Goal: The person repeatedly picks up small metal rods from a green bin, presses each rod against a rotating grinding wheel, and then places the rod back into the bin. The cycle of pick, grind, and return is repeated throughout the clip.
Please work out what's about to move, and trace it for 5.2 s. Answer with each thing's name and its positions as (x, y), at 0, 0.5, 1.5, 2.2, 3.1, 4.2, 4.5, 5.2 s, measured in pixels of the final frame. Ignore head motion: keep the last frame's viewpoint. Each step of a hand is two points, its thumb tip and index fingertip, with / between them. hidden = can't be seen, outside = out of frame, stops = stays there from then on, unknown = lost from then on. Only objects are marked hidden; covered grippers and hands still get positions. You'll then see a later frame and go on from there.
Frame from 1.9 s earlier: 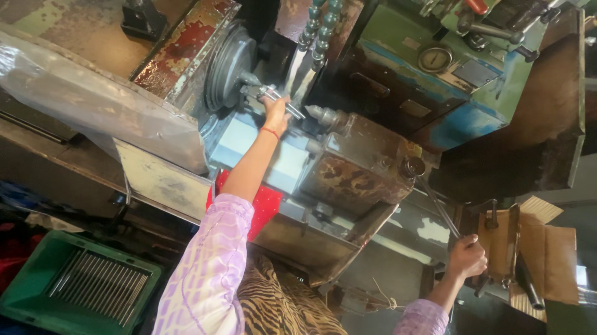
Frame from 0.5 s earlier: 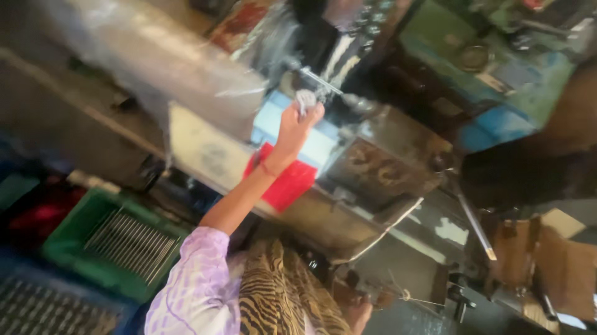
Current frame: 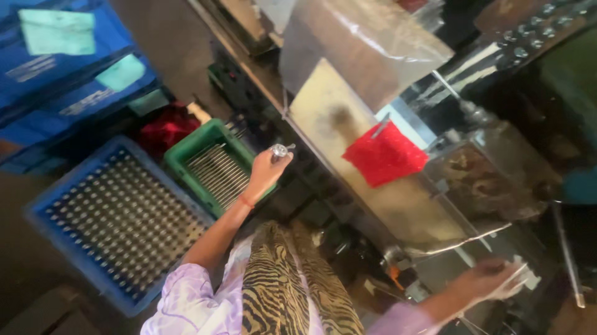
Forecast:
small steel rod: (276, 155) (230, 146) (247, 171) (244, 171) (255, 164) (252, 196) hidden hidden
metal ring clamp: (279, 151) (232, 142) (250, 167) (246, 168) (256, 163) (334, 188) (333, 201) (306, 196)
small metal hex key: hidden hidden hidden hidden (280, 168) (346, 202) (343, 214) (319, 208)
left hand: (292, 156)/(287, 157) (242, 145)/(237, 146) (258, 173)/(253, 172) (254, 174)/(248, 172) (271, 159)/(262, 169) (259, 193)/(263, 191) (221, 217)/(219, 219) (217, 214)/(214, 216)
right hand: (507, 252)/(513, 258) (490, 166)/(502, 172) unknown

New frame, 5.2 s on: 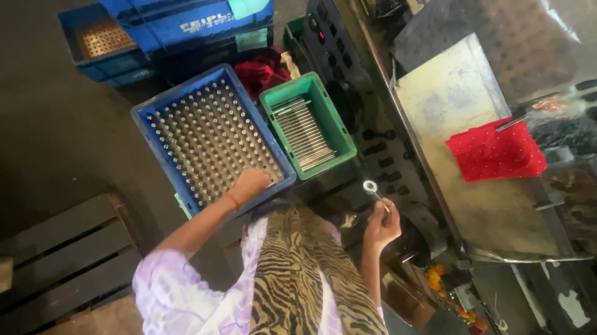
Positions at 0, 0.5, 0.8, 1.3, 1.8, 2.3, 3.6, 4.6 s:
long metal tailstock lever: hidden hidden outside outside outside outside outside (594, 309)
small steel rod: hidden (348, 158) (359, 170) (351, 177) (392, 172) (429, 182) (491, 128) (480, 123)
metal ring clamp: (370, 186) (359, 155) (365, 169) (384, 162) (403, 171) (440, 183) (506, 97) (491, 97)
small metal hex key: (382, 202) (373, 166) (378, 179) (392, 180) (406, 194) (431, 209) hidden hidden
left hand: (271, 179)/(267, 180) (355, 164)/(362, 146) (370, 180)/(374, 164) (393, 168)/(391, 169) (410, 185)/(409, 177) (442, 201)/(443, 193) (533, 100)/(521, 93) (513, 97)/(507, 90)
right hand: (378, 202)/(383, 198) (381, 173)/(376, 167) (385, 186)/(376, 183) (400, 188)/(392, 189) (409, 195)/(412, 194) (428, 215)/(422, 217) outside outside

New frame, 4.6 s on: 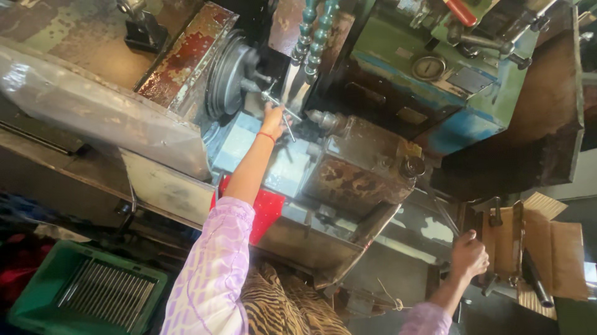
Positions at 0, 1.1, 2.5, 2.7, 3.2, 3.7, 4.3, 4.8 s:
long metal tailstock lever: (444, 212) (444, 209) (457, 219) stops
small steel rod: (283, 108) (271, 102) (181, 218) (170, 232) (135, 267) (182, 274) hidden hidden
small steel rod: (287, 127) (286, 104) (308, 92) (308, 92) hidden hidden hidden hidden
metal ring clamp: (274, 105) (264, 95) hidden hidden hidden hidden hidden hidden
metal ring clamp: (267, 96) (257, 96) (181, 217) (169, 231) (135, 267) (203, 225) (266, 259) (253, 257)
small metal hex key: hidden hidden hidden (195, 234) (170, 245) (231, 230) (283, 265) (270, 262)
left hand: (287, 96)/(281, 93) (284, 92)/(265, 82) (200, 212)/(189, 224) (185, 216)/(183, 236) (152, 243)/(150, 262) (190, 265)/(192, 263) (160, 307)/(161, 304) (165, 313)/(162, 316)
right hand: (473, 227)/(467, 243) (471, 228)/(467, 240) (280, 235)/(277, 237) (210, 229)/(204, 239) (178, 240)/(169, 241) (229, 234)/(231, 227) (282, 271)/(283, 263) (269, 267)/(270, 261)

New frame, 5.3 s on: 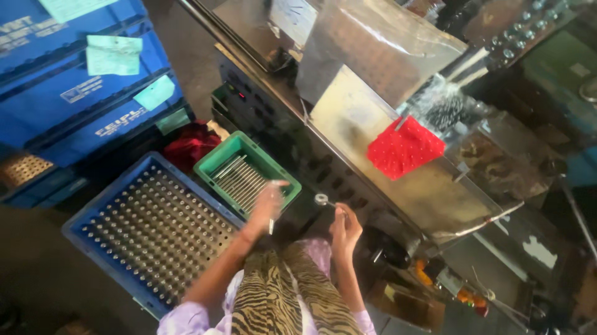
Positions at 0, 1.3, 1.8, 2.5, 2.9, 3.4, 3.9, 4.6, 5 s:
small steel rod: (272, 214) (277, 210) (284, 208) (308, 199) (311, 218) (303, 220) (233, 213) (358, 180) (410, 136)
metal ring clamp: (321, 199) (290, 181) (296, 179) (318, 185) (329, 189) (321, 195) (224, 200) (372, 150) (415, 115)
small metal hex key: (336, 207) (311, 188) (316, 184) (338, 198) (352, 206) (339, 212) hidden hidden hidden
left hand: (281, 191)/(285, 178) (305, 183)/(302, 182) (309, 179)/(304, 184) (332, 193)/(330, 192) (342, 196)/(337, 194) (330, 199)/(326, 200) (225, 181)/(224, 195) (378, 153)/(376, 151) (430, 109)/(422, 109)
right hand: (339, 210)/(337, 206) (319, 191)/(317, 197) (320, 185)/(322, 182) (339, 206)/(341, 212) (351, 218)/(352, 219) (337, 221)/(340, 224) (361, 235)/(368, 241) (378, 179)/(375, 187) (443, 236)/(438, 232)

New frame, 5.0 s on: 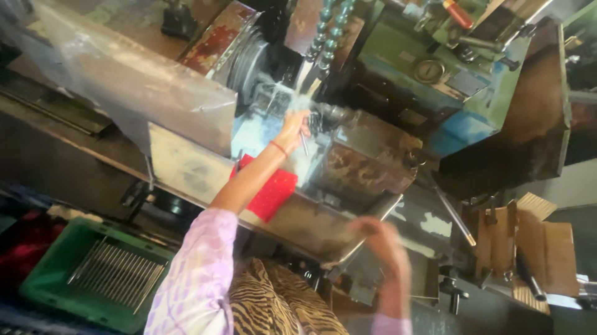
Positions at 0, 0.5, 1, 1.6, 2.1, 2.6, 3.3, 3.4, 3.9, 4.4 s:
long metal tailstock lever: (451, 208) (441, 205) (440, 208) (440, 208) (437, 205) (437, 204) (434, 199) stops
small steel rod: hidden hidden hidden (291, 104) (292, 113) (296, 111) (283, 110) (278, 122) (271, 100) (269, 96)
small steel rod: (303, 140) (294, 129) (289, 129) (289, 127) (295, 126) (300, 109) (274, 107) (273, 110) (285, 103) (288, 99)
metal ring clamp: hidden hidden hidden (273, 94) (278, 99) (275, 94) (270, 96) (270, 100) (261, 96) (260, 94)
metal ring clamp: (300, 117) (281, 104) (278, 107) (280, 105) (282, 100) (284, 94) (256, 104) (256, 105) (268, 94) (270, 91)
left hand: (312, 107)/(305, 109) (295, 92)/(285, 92) (290, 97)/(284, 95) (291, 96)/(284, 90) (300, 95)/(292, 92) (299, 95)/(285, 88) (276, 91)/(265, 90) (277, 94)/(264, 92) (287, 93)/(269, 84) (287, 89)/(269, 81)
right hand: (360, 231)/(356, 227) (464, 218)/(461, 236) (470, 223)/(463, 240) (469, 225)/(465, 241) (470, 225)/(463, 241) (469, 226)/(463, 239) (462, 223)/(459, 235) (465, 221)/(461, 234) (470, 223)/(460, 237) (459, 227)/(457, 238)

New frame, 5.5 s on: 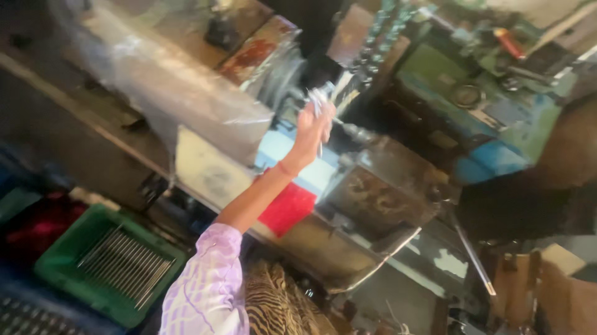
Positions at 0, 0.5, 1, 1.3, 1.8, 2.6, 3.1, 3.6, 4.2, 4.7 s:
small steel rod: (319, 126) (224, 194) (182, 222) (199, 225) (198, 236) (192, 241) (166, 220) (181, 221) (181, 237) (164, 253)
metal ring clamp: (317, 97) (224, 191) (172, 202) (178, 221) (183, 232) (178, 236) (132, 222) (181, 220) (182, 236) (165, 253)
small metal hex key: hidden hidden hidden hidden hidden hidden hidden hidden (207, 236) (193, 241)
flat metal snap gauge: hidden hidden (368, 174) (234, 227) (213, 238) (218, 235) (328, 204) (386, 181) hidden hidden
left hand: (328, 106)/(326, 111) (239, 191)/(232, 199) (170, 200)/(177, 192) (172, 209)/(176, 197) (178, 217)/(182, 210) (184, 235)/(187, 225) (126, 211)/(132, 206) (196, 214)/(188, 221) (199, 226)/(196, 241) (181, 233)/(180, 248)
right hand: (416, 289)/(403, 291) (402, 225)/(406, 229) (359, 170)/(365, 176) (239, 226)/(238, 223) (209, 236)/(211, 239) (220, 229)/(223, 241) (334, 204)/(330, 201) (376, 179)/(377, 178) (220, 232)/(216, 241) (199, 245)/(196, 238)

